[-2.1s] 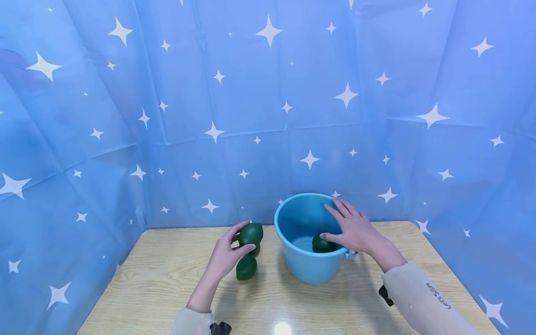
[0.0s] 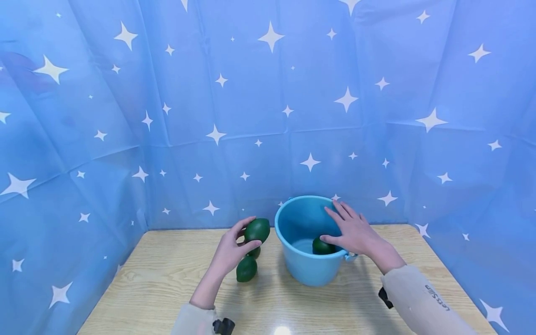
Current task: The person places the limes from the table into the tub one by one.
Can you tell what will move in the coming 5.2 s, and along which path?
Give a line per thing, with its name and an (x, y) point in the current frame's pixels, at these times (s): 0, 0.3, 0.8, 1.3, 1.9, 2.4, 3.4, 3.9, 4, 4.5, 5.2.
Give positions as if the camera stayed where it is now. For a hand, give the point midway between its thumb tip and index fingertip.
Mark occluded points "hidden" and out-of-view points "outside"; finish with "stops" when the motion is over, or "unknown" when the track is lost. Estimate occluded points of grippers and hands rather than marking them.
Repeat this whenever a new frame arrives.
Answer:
green lime: (257, 231) (259, 229) (263, 227) (268, 224) (275, 223) (277, 222) (283, 221) (285, 220) (287, 220) (290, 218) (294, 219)
left hand: (265, 228) (267, 227) (272, 225) (277, 223) (283, 222) (286, 221) (291, 220) (294, 218) (296, 218) (298, 217) (303, 217)

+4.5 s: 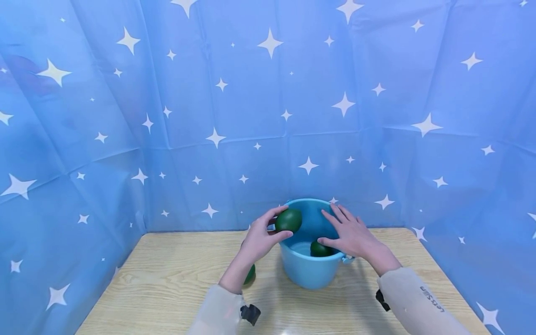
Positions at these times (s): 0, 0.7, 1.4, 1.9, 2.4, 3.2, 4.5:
green lime: (288, 221) (292, 221) (295, 221) (297, 222) (298, 222) (299, 222) (309, 244)

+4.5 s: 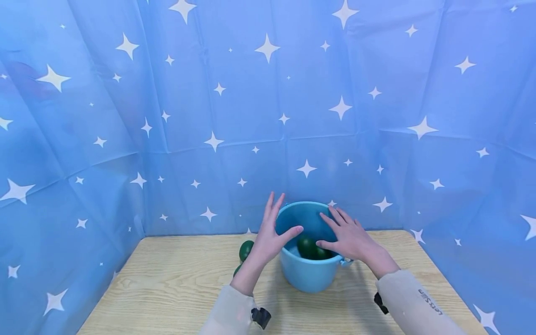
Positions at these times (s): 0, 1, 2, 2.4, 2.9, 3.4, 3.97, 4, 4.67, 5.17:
left hand: (299, 209) (276, 211) (256, 226) (253, 233) (253, 243) (254, 254) (252, 261) (252, 261) (250, 266) (251, 270)

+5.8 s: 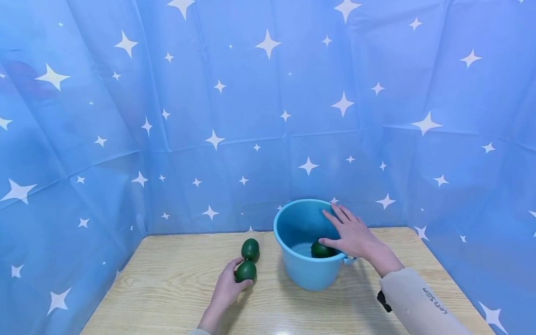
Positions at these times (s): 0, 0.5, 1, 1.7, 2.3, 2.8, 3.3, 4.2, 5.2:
green lime: (245, 272) (246, 271) (246, 272) (246, 272) (247, 273) (247, 273) (248, 271) (249, 267) (251, 262)

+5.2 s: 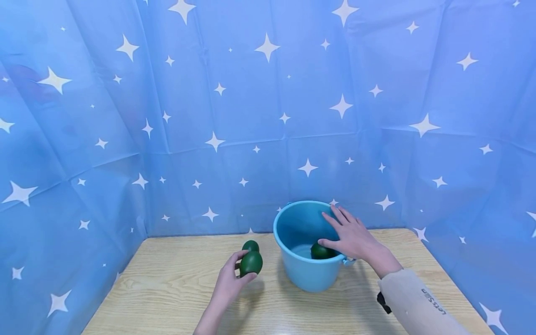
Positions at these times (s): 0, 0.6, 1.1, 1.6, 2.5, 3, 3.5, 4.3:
green lime: (251, 263) (251, 261) (251, 259) (251, 257) (252, 256) (252, 255) stops

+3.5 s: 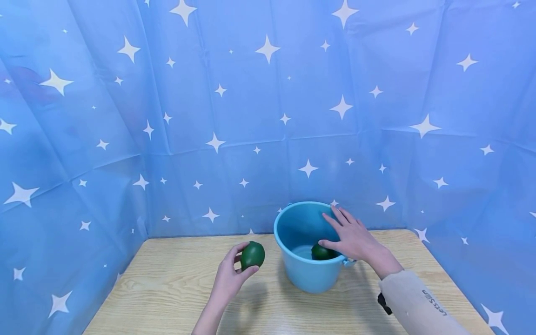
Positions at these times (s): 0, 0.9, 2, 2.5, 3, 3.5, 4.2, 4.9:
green lime: (253, 255) (254, 253) (255, 249) (256, 248) (259, 249) (261, 249) (263, 246) (266, 243)

